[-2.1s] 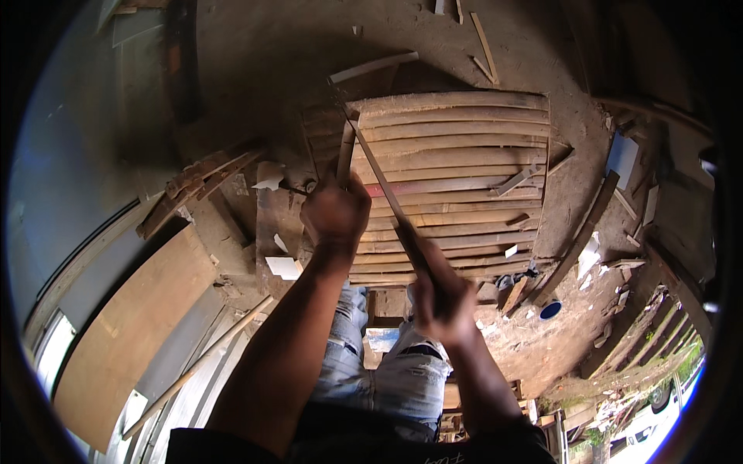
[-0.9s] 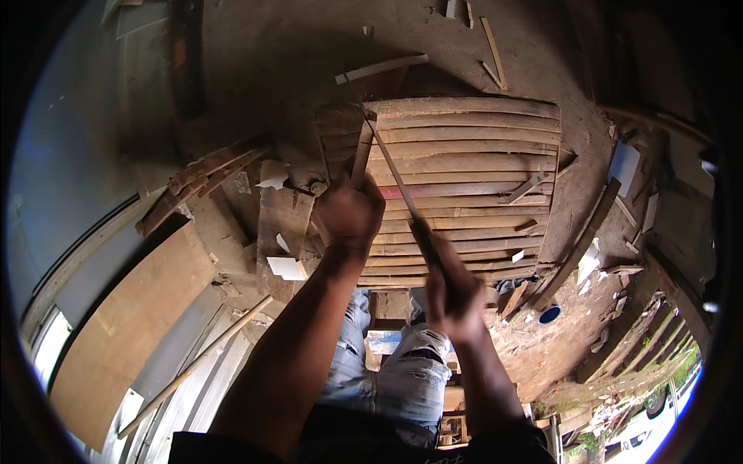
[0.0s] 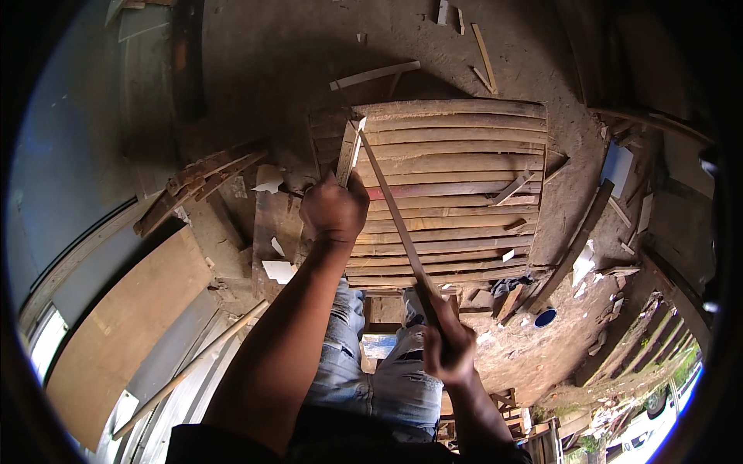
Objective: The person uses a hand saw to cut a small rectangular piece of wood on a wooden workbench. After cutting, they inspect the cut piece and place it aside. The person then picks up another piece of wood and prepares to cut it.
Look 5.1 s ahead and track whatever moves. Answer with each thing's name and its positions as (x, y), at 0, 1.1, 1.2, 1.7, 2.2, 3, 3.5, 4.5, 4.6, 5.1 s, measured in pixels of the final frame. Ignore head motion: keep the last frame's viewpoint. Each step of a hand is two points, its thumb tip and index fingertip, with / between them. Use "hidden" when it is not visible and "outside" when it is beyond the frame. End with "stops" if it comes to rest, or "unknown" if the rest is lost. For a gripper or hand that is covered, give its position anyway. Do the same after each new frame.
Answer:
hand saw with wooden handle: (403, 232) (367, 143) (368, 142) (368, 145) (403, 243) (368, 142) (394, 193) (399, 233) (406, 230) (400, 236)
white-faced wooden board: (346, 165) (328, 176) (319, 169) (306, 160) (330, 165) (342, 168) stops
left hand: (353, 172)/(345, 167) (355, 173)/(338, 164) (338, 165)/(335, 162) (327, 165)/(317, 164) (344, 169)/(331, 170) (350, 170)/(339, 171) stops
right hand: (431, 320)/(433, 284) (372, 213)/(381, 168) (367, 226)/(379, 171) (366, 214)/(374, 165) (441, 356)/(445, 319) (401, 224)/(398, 180) (422, 274)/(422, 230) (428, 333)/(429, 292) (445, 338)/(447, 300) (428, 335)/(433, 294)

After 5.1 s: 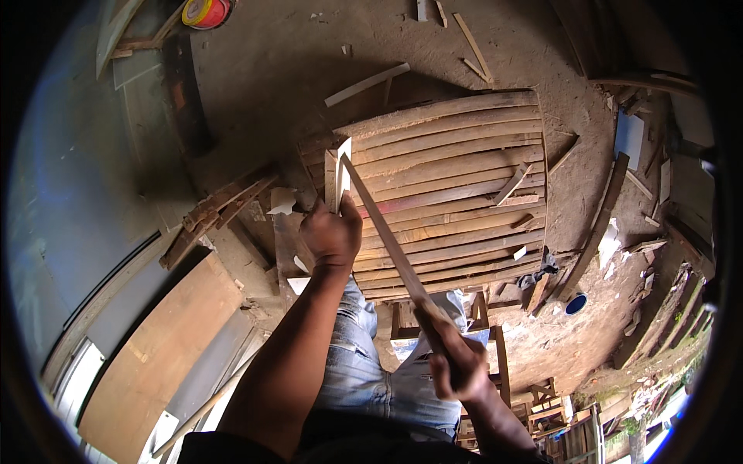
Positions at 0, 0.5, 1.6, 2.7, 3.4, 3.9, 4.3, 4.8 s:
hand saw with wooden handle: (396, 253) (376, 221) (351, 166) (396, 243) (394, 222) (392, 182) (380, 164) (365, 191)
white-faced wooden board: (336, 191) (335, 191) (314, 196) (335, 193) (349, 197) (361, 183) (360, 184) (353, 190)
left hand: (344, 193)/(337, 193) (346, 191)/(337, 192) (339, 189)/(326, 186) (342, 193)/(332, 196) (352, 198)/(344, 183) (369, 205)/(348, 183) (370, 206)/(347, 183) (355, 201)/(345, 179)
right hand: (433, 346)/(432, 308) (409, 305)/(408, 266) (369, 234)/(370, 193) (437, 336)/(434, 302) (447, 330)/(443, 292) (414, 252)/(423, 218) (408, 253)/(420, 217) (404, 285)/(407, 233)

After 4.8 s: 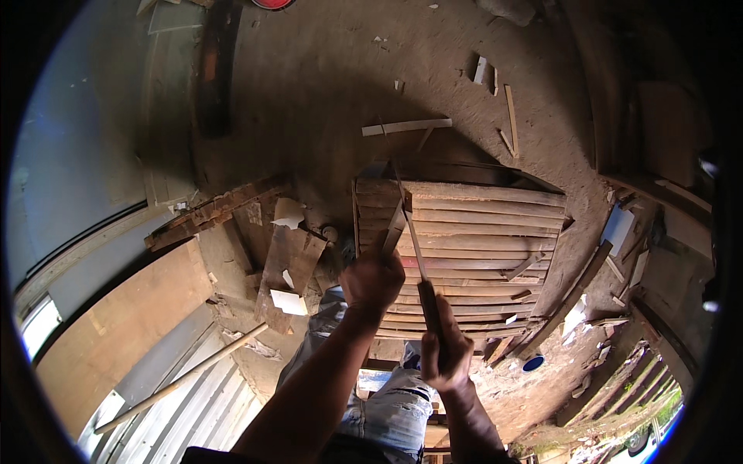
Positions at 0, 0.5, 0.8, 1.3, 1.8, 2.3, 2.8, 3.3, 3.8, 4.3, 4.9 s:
hand saw with wooden handle: (417, 249) (408, 216) (431, 289) (422, 271) (416, 237) (412, 220) (423, 235) (426, 278) (414, 229) (418, 232) (412, 219)
right hand: (434, 338)/(447, 296) (429, 288)/(433, 255) (451, 388)/(459, 350) (436, 352)/(446, 317) (432, 315)/(438, 282) (433, 287)/(439, 254) (435, 302)/(447, 264) (443, 364)/(451, 328) (425, 304)/(435, 267) (440, 306)/(442, 273) (433, 290)/(437, 257)

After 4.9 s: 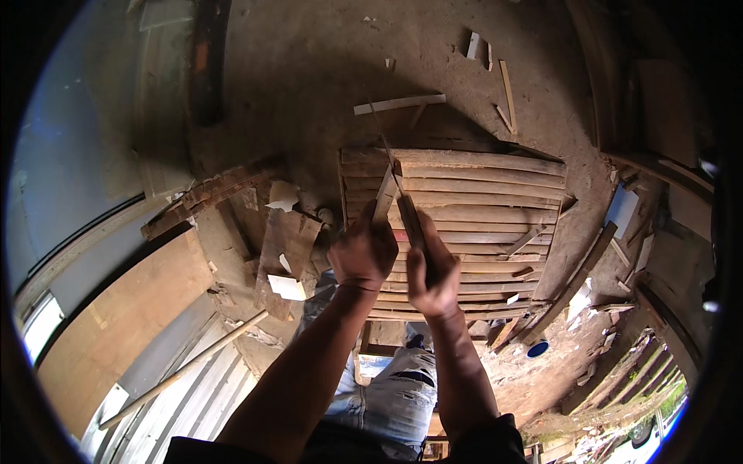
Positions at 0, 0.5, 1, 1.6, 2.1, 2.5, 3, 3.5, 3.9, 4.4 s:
hand saw with wooden handle: (399, 188) (414, 228) (422, 260) (426, 261) (426, 280) (409, 213) (407, 195) (404, 190) (382, 173) (411, 195)
white-faced wooden board: (382, 206) (381, 211) (379, 214) (382, 213) (385, 215) (385, 209) (385, 212) (383, 211) (359, 193) (387, 201)
left hand: (379, 220)/(375, 200) (382, 220)/(377, 199) (380, 220)/(377, 201) (381, 221)/(377, 202) (383, 225)/(379, 202) (380, 224)/(378, 204) (384, 224)/(378, 203) (383, 220)/(378, 205) (367, 202)/(356, 195) (380, 215)/(377, 191)
right hand: (423, 264)/(428, 229) (434, 307)/(438, 270) (438, 351)/(448, 313) (447, 353)/(455, 311) (438, 373)/(447, 336) (421, 302)/(433, 267) (421, 275)/(431, 242) (421, 273)/(432, 240) (397, 233)/(407, 197) (415, 252)/(430, 214)

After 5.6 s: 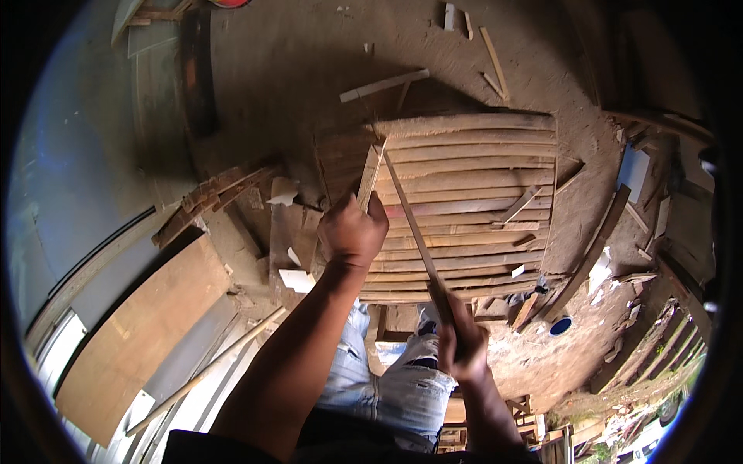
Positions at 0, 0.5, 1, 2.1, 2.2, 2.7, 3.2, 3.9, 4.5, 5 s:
hand saw with wooden handle: (419, 239) (419, 256) (396, 208) (388, 176) (390, 184) (381, 155) (385, 157) (386, 162) (387, 159) (389, 157)
white-faced wooden board: (367, 188) (363, 187) (363, 183) (361, 185) (362, 184) (358, 187) (361, 185) (358, 184) (362, 184) (361, 164)
left hand: (371, 195)/(365, 188) (367, 191)/(360, 196) (369, 191)/(360, 189) (368, 191)/(358, 198) (368, 190)/(357, 199) (367, 190)/(355, 198) (368, 193)/(358, 201) (364, 190)/(353, 199) (371, 190)/(357, 199) (367, 172)/(357, 181)
right hand: (446, 319)/(449, 284) (440, 348)/(448, 309) (413, 298)/(422, 261) (410, 258)/(414, 221) (409, 268)/(414, 231) (399, 225)/(403, 191) (406, 220)/(408, 186) (410, 245)/(413, 213) (408, 227)/(413, 194) (411, 237)/(417, 197)

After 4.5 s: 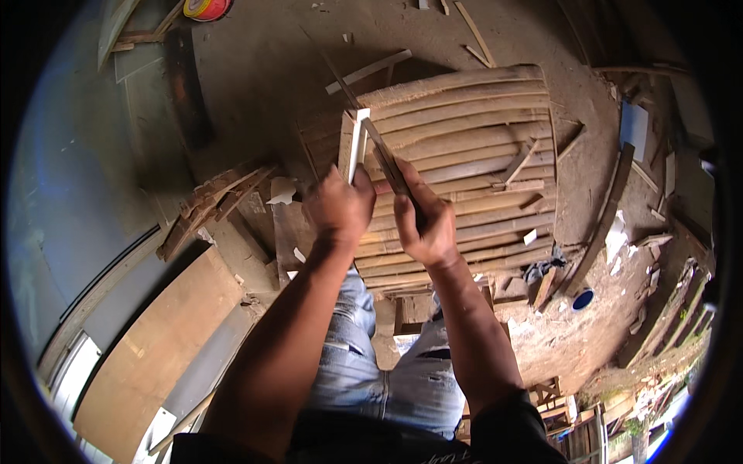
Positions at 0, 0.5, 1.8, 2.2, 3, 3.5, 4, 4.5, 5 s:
hand saw with wooden handle: (370, 130) (370, 125) (397, 174) (372, 121) (405, 186) (377, 131) (371, 114) (362, 95) (474, 133)
white-faced wooden board: (351, 162) (347, 142) (350, 147) (350, 148) (349, 146) (350, 147) (347, 148) (349, 147) (335, 178)
left hand: (360, 167)/(347, 179) (353, 149)/(345, 161) (356, 152)/(345, 164) (355, 156)/(346, 167) (356, 151)/(348, 164) (355, 151)/(346, 160) (357, 153)/(349, 164) (358, 153)/(349, 146) (338, 151)/(331, 159)
right hand: (402, 198)/(403, 163) (405, 207)/(405, 163) (428, 259)/(428, 218) (407, 188)/(405, 151) (440, 277)/(441, 238) (410, 201)/(409, 165) (400, 173)/(398, 142) (393, 151)/(391, 119) (479, 233)/(494, 182)

